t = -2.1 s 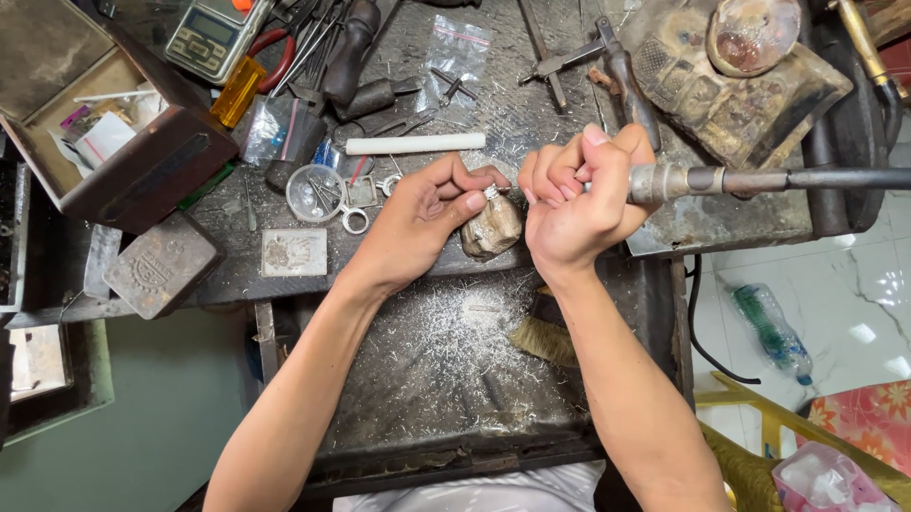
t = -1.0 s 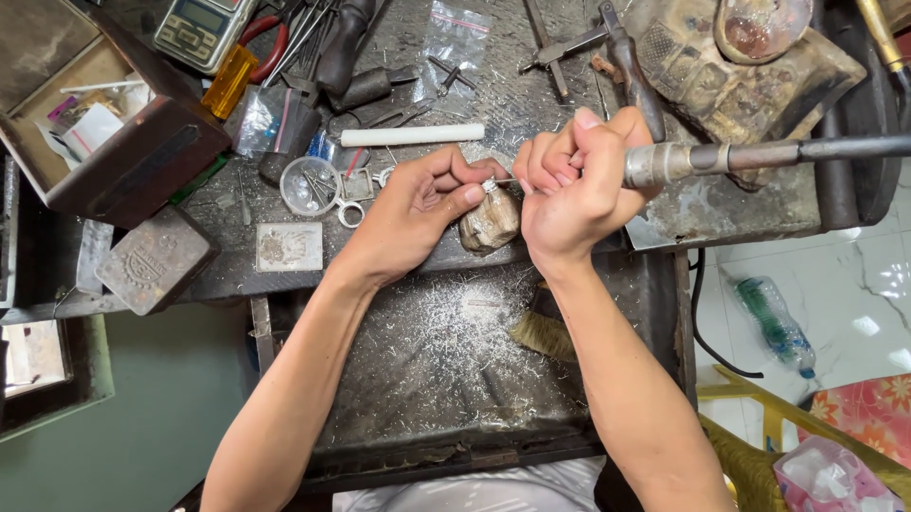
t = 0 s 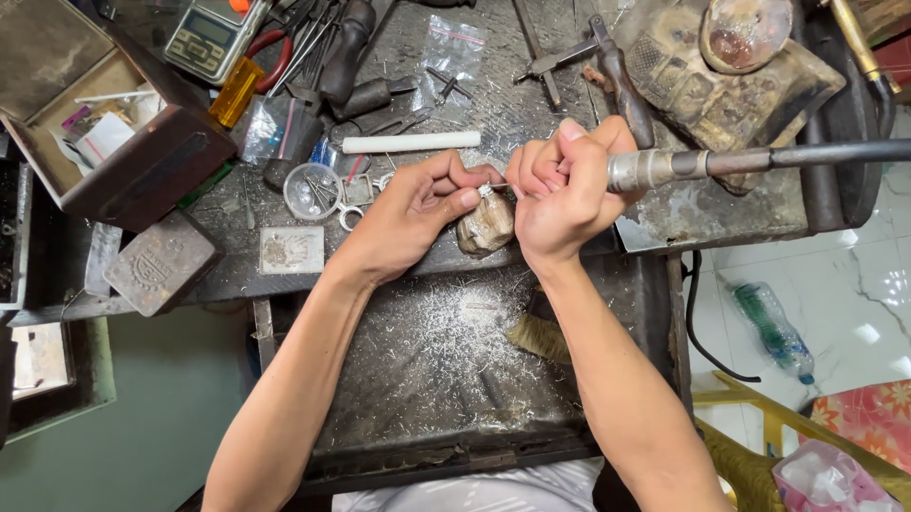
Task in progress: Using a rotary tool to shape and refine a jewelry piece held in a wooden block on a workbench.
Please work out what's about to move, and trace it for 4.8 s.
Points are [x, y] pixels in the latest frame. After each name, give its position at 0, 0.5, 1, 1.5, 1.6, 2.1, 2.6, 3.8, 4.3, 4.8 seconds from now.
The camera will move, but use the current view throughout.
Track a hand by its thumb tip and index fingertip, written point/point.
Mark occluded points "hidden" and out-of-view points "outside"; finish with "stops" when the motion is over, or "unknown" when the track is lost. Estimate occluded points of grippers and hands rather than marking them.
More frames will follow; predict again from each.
flex-shaft rotary tool handpiece: [629, 171] [626, 170] [625, 165] [631, 173] [642, 175] [684, 202] [683, 208] [607, 114] [659, 156] [654, 174]
silver ring: [484, 191] [484, 190] [484, 190] [483, 189] [482, 189] [478, 192] [475, 188] [456, 194] [460, 193] [488, 190]
left hand: [483, 193]/[481, 196] [483, 192]/[479, 195] [483, 193]/[479, 196] [482, 193]/[480, 198] [481, 196]/[485, 194] [478, 204]/[480, 188] [477, 205]/[474, 162] [415, 140]/[419, 145] [457, 206]/[483, 175] [483, 197]/[490, 188]
right hand: [563, 121]/[574, 167] [559, 122]/[570, 168] [557, 118]/[571, 164] [564, 120]/[574, 166] [579, 124]/[584, 170] [629, 153]/[631, 197] [629, 164]/[633, 202] [559, 60]/[549, 104] [630, 86]/[607, 141] [596, 114]/[594, 167]

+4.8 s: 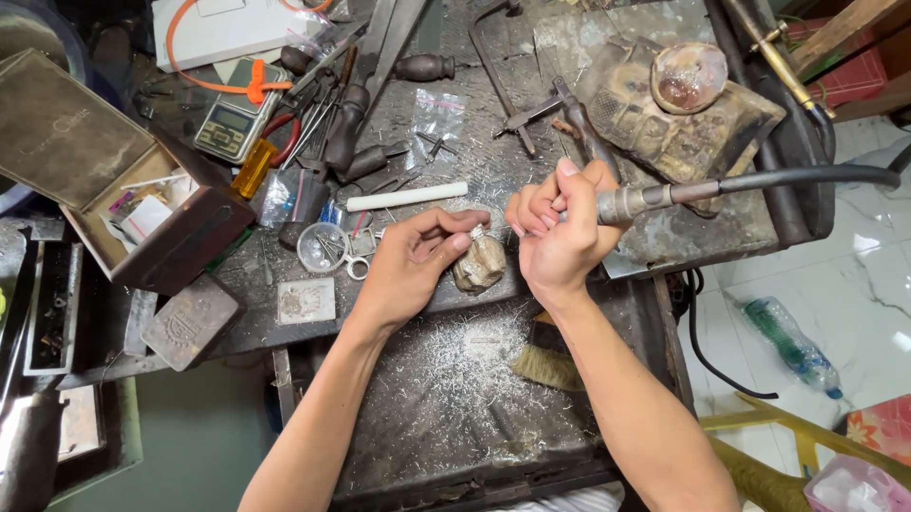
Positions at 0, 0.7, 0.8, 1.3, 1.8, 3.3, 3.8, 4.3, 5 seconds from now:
flex-shaft rotary tool handpiece: [615, 206] [596, 188] [594, 188] [593, 191] [591, 198] [591, 170] [570, 162] [610, 194] [601, 197]
right hand: [559, 160]/[564, 205] [538, 153]/[549, 194] [534, 156]/[545, 194] [532, 159]/[543, 197] [531, 163]/[543, 202] [545, 131]/[552, 167] [521, 129]/[535, 163] [556, 155]/[559, 196] [544, 163]/[551, 201]

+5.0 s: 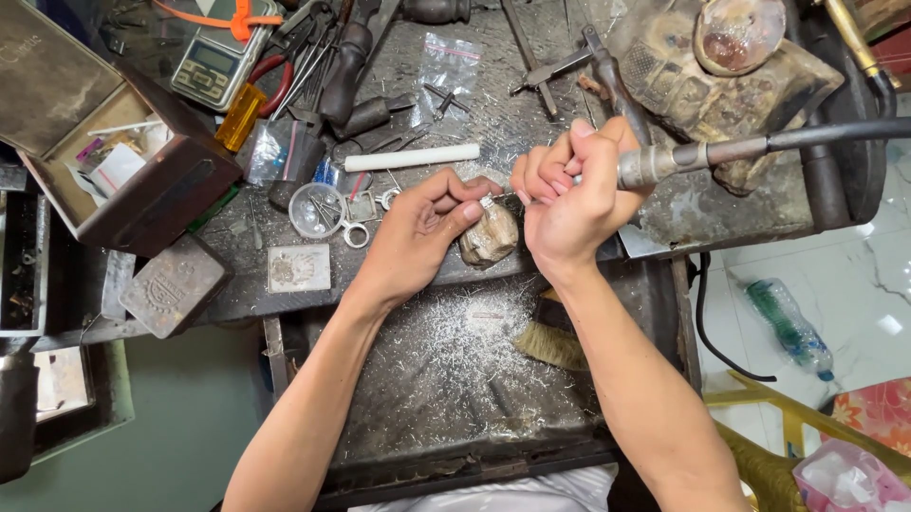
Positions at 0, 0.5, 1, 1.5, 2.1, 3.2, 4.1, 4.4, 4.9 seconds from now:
flex-shaft rotary tool handpiece: [636, 168] [623, 180] [621, 172] [619, 167] [619, 168] [694, 229] [595, 121] [597, 123] [667, 174]
silver ring: [485, 202] [486, 202] [487, 203] [486, 202] [485, 204] [467, 218] [441, 234] [441, 234] [446, 227]
left hand: [484, 206]/[483, 209] [486, 207]/[487, 210] [485, 206]/[467, 217] [483, 205]/[466, 213] [483, 207]/[466, 214] [469, 236]/[475, 203] [421, 155]/[425, 156] [424, 155]/[428, 157] [457, 244]/[462, 207]
right hand: [573, 124]/[578, 170] [558, 135]/[569, 180] [553, 140]/[575, 176] [551, 137]/[571, 175] [550, 138]/[572, 176] [629, 189]/[638, 229] [550, 70]/[540, 116] [554, 69]/[544, 115] [652, 106]/[615, 162]

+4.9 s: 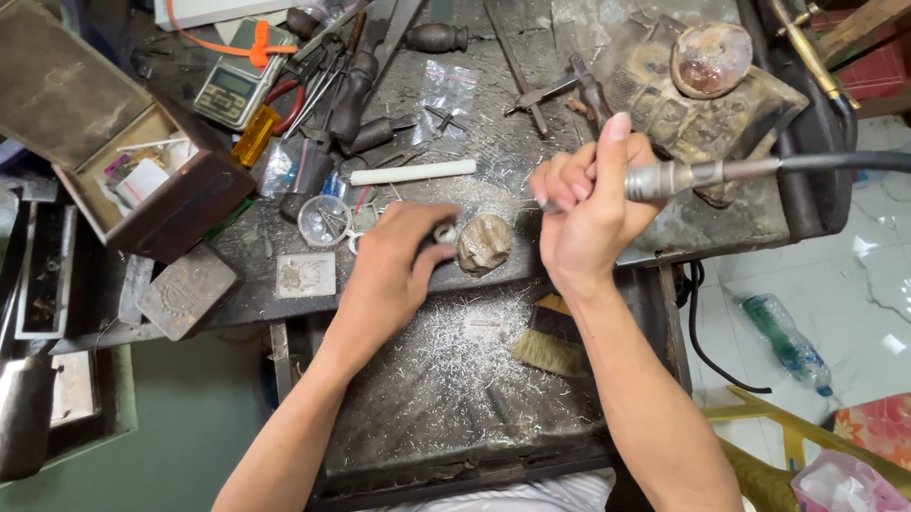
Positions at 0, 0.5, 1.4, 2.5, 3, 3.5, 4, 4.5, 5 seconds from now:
flex-shaft rotary tool handpiece: [646, 182] [642, 196] [622, 196] [613, 191] [632, 199] [625, 201] [613, 200] [608, 185] [627, 192]
silver ring: [446, 235] [482, 212] stops
left hand: [456, 250]/[461, 215] [479, 217]/[486, 199] [483, 214]/[487, 213] [480, 212]/[483, 214] [479, 217]/[490, 207] [479, 219]/[485, 208] [480, 214]/[486, 218] [482, 217]/[470, 226] [480, 217]/[486, 210]
right hand: [630, 122]/[599, 172] [599, 142]/[590, 191] [566, 151]/[569, 193] [550, 151]/[562, 192] [571, 153]/[579, 194] [563, 157]/[570, 198] [549, 161]/[559, 197] [543, 161]/[561, 191] [563, 155]/[571, 193]

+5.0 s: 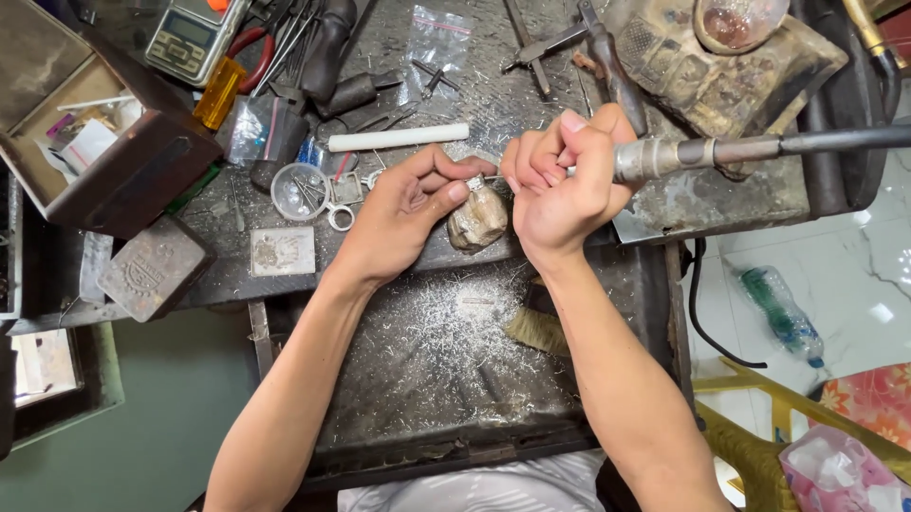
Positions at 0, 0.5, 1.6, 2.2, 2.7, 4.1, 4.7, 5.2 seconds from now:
flex-shaft rotary tool handpiece: [636, 161] [623, 165] [623, 157] [617, 140] [629, 145] [689, 186] [680, 192] [678, 189]
silver ring: [474, 183] [475, 182] [475, 182] [475, 183] [474, 184] [430, 204] [417, 216] [417, 216]
left hand: [470, 188]/[477, 179] [470, 188]/[474, 182] [471, 188]/[463, 190] [474, 188]/[463, 198] [469, 191]/[465, 188] [435, 224]/[435, 184] [499, 320]/[523, 300] [497, 304]/[526, 290]
right hand: [564, 116]/[573, 161] [552, 120]/[564, 165] [554, 121]/[571, 160] [542, 117]/[564, 151] [556, 114]/[574, 154] [628, 155]/[629, 189] [627, 162]/[627, 195] [623, 161]/[623, 194]

